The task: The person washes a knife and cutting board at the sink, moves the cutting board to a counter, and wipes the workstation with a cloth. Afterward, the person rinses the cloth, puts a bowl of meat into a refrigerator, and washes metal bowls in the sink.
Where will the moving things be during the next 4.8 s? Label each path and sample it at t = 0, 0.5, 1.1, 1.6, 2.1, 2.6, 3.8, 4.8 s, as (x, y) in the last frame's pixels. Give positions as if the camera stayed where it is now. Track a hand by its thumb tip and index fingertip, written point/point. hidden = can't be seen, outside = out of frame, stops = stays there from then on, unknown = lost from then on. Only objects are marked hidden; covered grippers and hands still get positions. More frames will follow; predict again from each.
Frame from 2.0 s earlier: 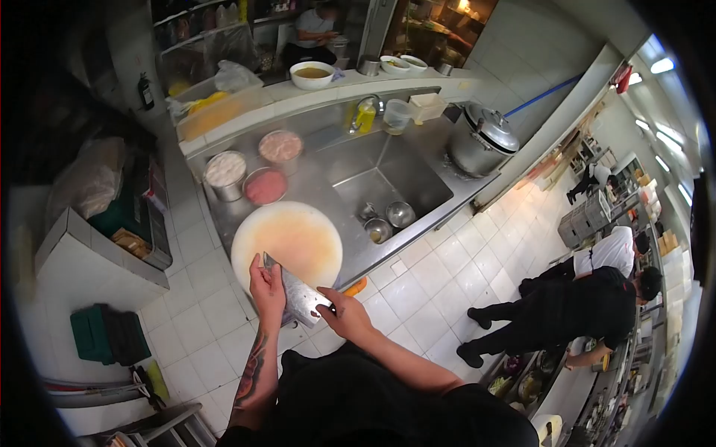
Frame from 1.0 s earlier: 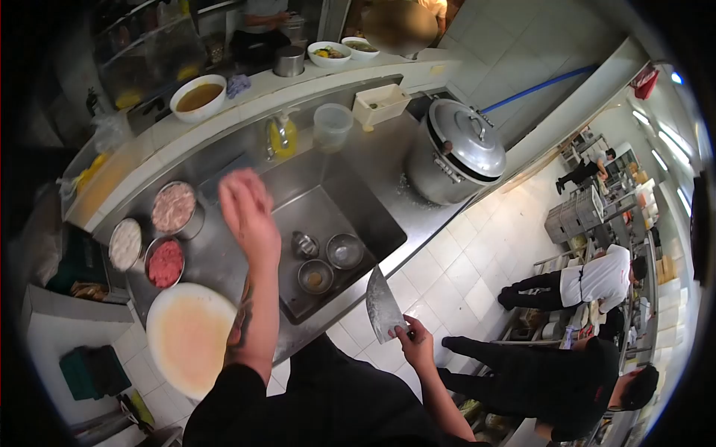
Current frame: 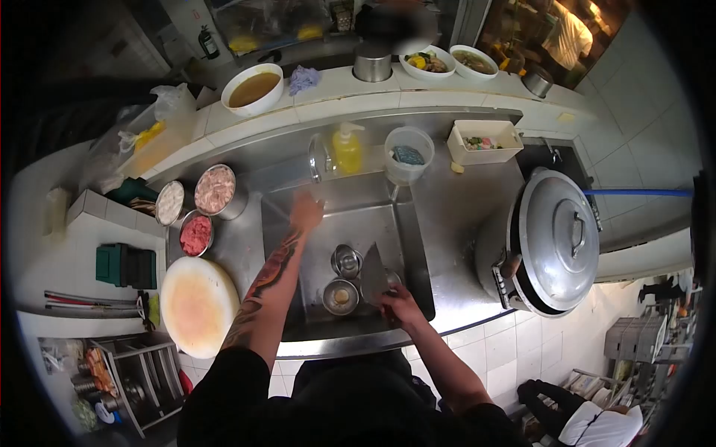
steel cleaver knife with dark handle: (376, 279) (363, 261) (344, 230) (319, 229) (309, 233) (308, 213) (332, 238) (350, 242)
left hand: (321, 201)/(309, 186) (329, 202)/(323, 196) (339, 203)/(326, 215) (319, 227)/(323, 233) (317, 225)/(319, 230) (323, 215)/(322, 222) (335, 195)/(333, 186) (347, 202)/(337, 186)
right hand: (378, 293)/(383, 285) (369, 272)/(373, 267) (352, 245)/(353, 238) (316, 192)/(315, 193) (310, 186)/(310, 192) (331, 233)/(344, 226) (343, 255)/(354, 248) (357, 240)/(352, 248)

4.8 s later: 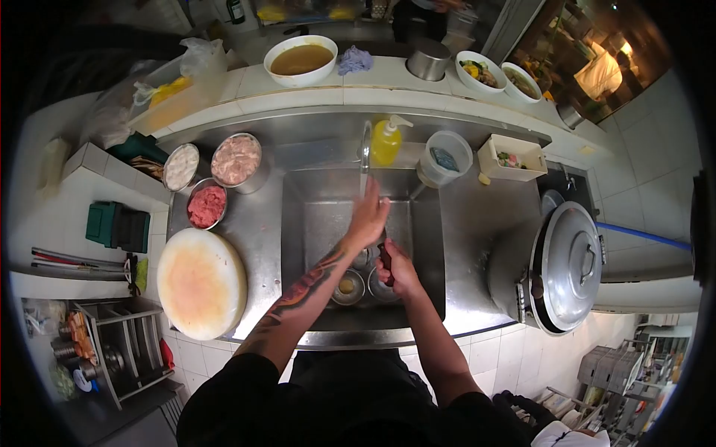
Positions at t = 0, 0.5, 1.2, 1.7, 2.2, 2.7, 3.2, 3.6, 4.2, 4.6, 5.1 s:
steel cleaver knife with dark handle: (381, 238) (371, 237) (383, 231) (395, 294) (390, 365) outside outside outside hidden hidden hidden
left hand: (387, 197)/(375, 179) (350, 181)/(335, 167) (352, 199)/(339, 188) (371, 169)/(372, 172) (380, 187)/(379, 167) (340, 307)/(342, 293) (341, 342)/(352, 323) (341, 320)/(353, 300) (337, 347)/(345, 327) (227, 309)/(226, 298) (169, 273)/(158, 262)
right hand: (390, 238)/(383, 245) (388, 248)/(383, 260) (394, 252)/(389, 262) (392, 315)/(402, 301) (379, 401)/(392, 390) outside outside outside outside (345, 392)/(350, 383) (260, 319)/(261, 307)

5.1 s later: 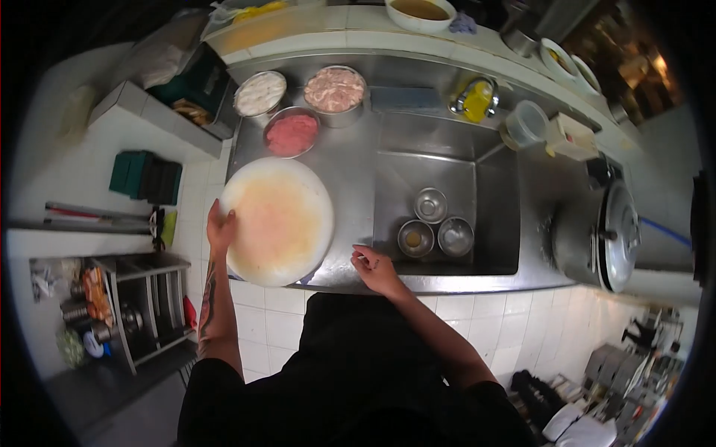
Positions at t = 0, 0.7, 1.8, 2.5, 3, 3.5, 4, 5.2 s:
round white cutting board: (275, 221) (290, 222) (296, 234) (457, 214) (450, 181) (434, 176) (430, 174) (425, 181)
left hand: (231, 209)/(217, 197) (236, 212)/(225, 207) (223, 223)/(230, 218) (420, 177)/(416, 167) (443, 161)/(446, 140) (442, 158)/(432, 133) (423, 180)/(425, 185) (425, 189)/(424, 194)
right hand: (354, 258)/(354, 246) (340, 223)/(341, 223) (348, 251)/(348, 230) (514, 220)/(499, 211) (470, 193)/(469, 193) (456, 176)/(448, 179) (463, 180)/(461, 174) (408, 171)/(410, 159)

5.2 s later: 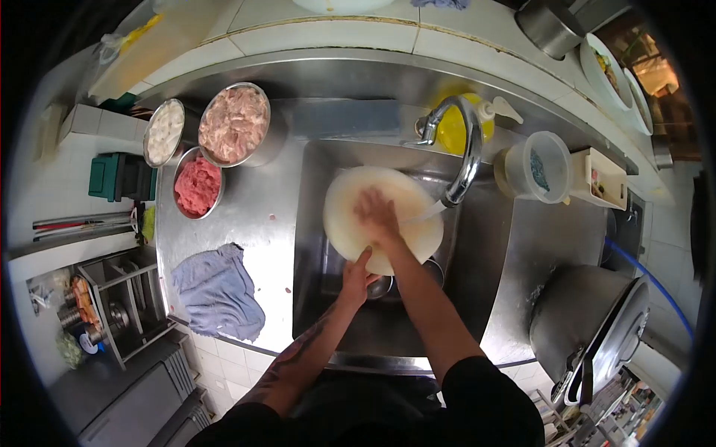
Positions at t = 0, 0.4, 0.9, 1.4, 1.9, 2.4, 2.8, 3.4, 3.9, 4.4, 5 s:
round white cutting board: (383, 220) (381, 221) (379, 221) (386, 221) (385, 222) (400, 218) (424, 208) (412, 209) (390, 222) (400, 238) (344, 356)
left hand: (369, 247)/(373, 246) (359, 248)/(368, 248) (359, 248)/(366, 249) (372, 259)/(377, 256) (378, 262)/(377, 258) (378, 242)/(387, 242) (406, 239)/(400, 230) (415, 210)/(412, 203) (413, 169)/(417, 151) (353, 256)/(365, 252) (303, 383)/(316, 356)
right hand: (359, 208)/(366, 189) (371, 203)/(377, 187) (419, 208)/(436, 200) (355, 238)/(345, 219) (380, 219)/(375, 201) (406, 248)/(404, 231) (462, 211)/(471, 203) (449, 206)/(461, 220) (417, 229)/(423, 230) (413, 255)/(430, 245) (432, 395)/(422, 360)

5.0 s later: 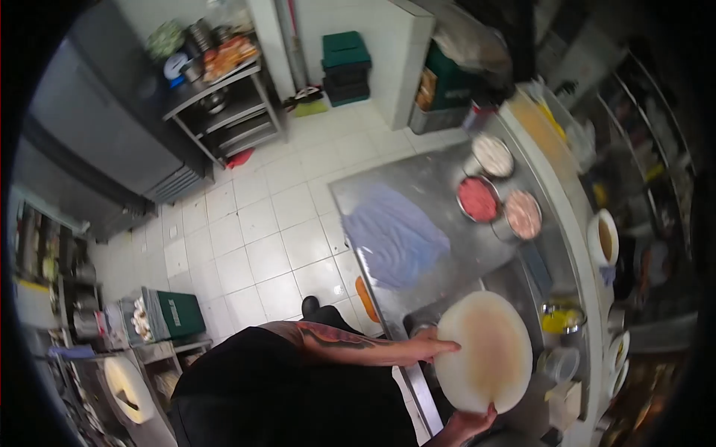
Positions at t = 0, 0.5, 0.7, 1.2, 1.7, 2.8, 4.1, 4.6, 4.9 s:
round white cutting board: (483, 352) (353, 197) (317, 131) (239, 142) (209, 124) (227, 123) hidden hidden (230, 113)
left hand: (457, 346)/(458, 341) (299, 211)/(327, 200) (283, 155)/(303, 157) (217, 150)/(226, 157) (195, 133)/(201, 142) (215, 129)/(222, 133) (218, 123)/(224, 121) (202, 144)/(211, 151) (207, 179)/(212, 190)
right hand: (495, 404)/(495, 387) (431, 297)/(447, 271) (378, 186)/(394, 176) (265, 127)/(263, 132) (226, 105)/(225, 111) (244, 100)/(248, 102) (263, 102)/(265, 106) (249, 101)/(251, 106) (241, 103)/(245, 109)

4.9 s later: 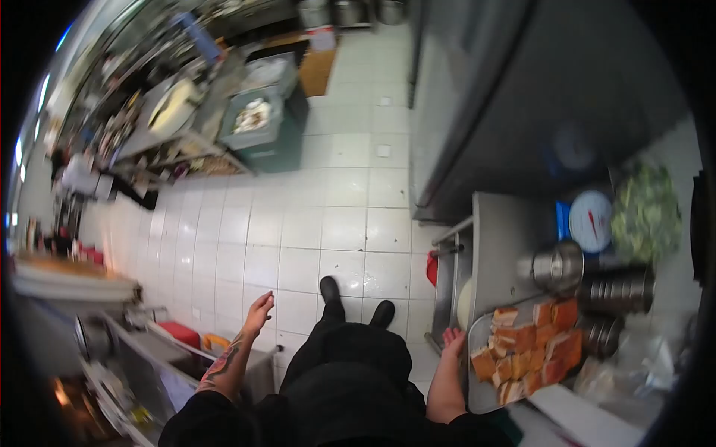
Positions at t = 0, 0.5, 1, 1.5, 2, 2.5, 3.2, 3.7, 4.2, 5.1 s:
large blue-grey cloth: (177, 387) (177, 387) (177, 387) (163, 402) (160, 432) outside (222, 414) (185, 394) (201, 403) (185, 398)
left hand: (272, 295)/(272, 290) (261, 372)/(255, 365) (214, 418)/(207, 416) (169, 403)/(164, 400) (180, 421)/(178, 433) outside (221, 423)/(214, 424) (189, 396)/(187, 405) (203, 405)/(204, 419) (177, 401)/(176, 412)
right hand: (464, 328)/(459, 326) (397, 296)/(399, 295) (258, 297)/(263, 294) (169, 395)/(159, 389) (150, 441)/(151, 442) (223, 442)/(221, 446) (211, 402)/(208, 407) (170, 375)/(170, 378) (190, 384)/(190, 395) (176, 381)/(177, 386)

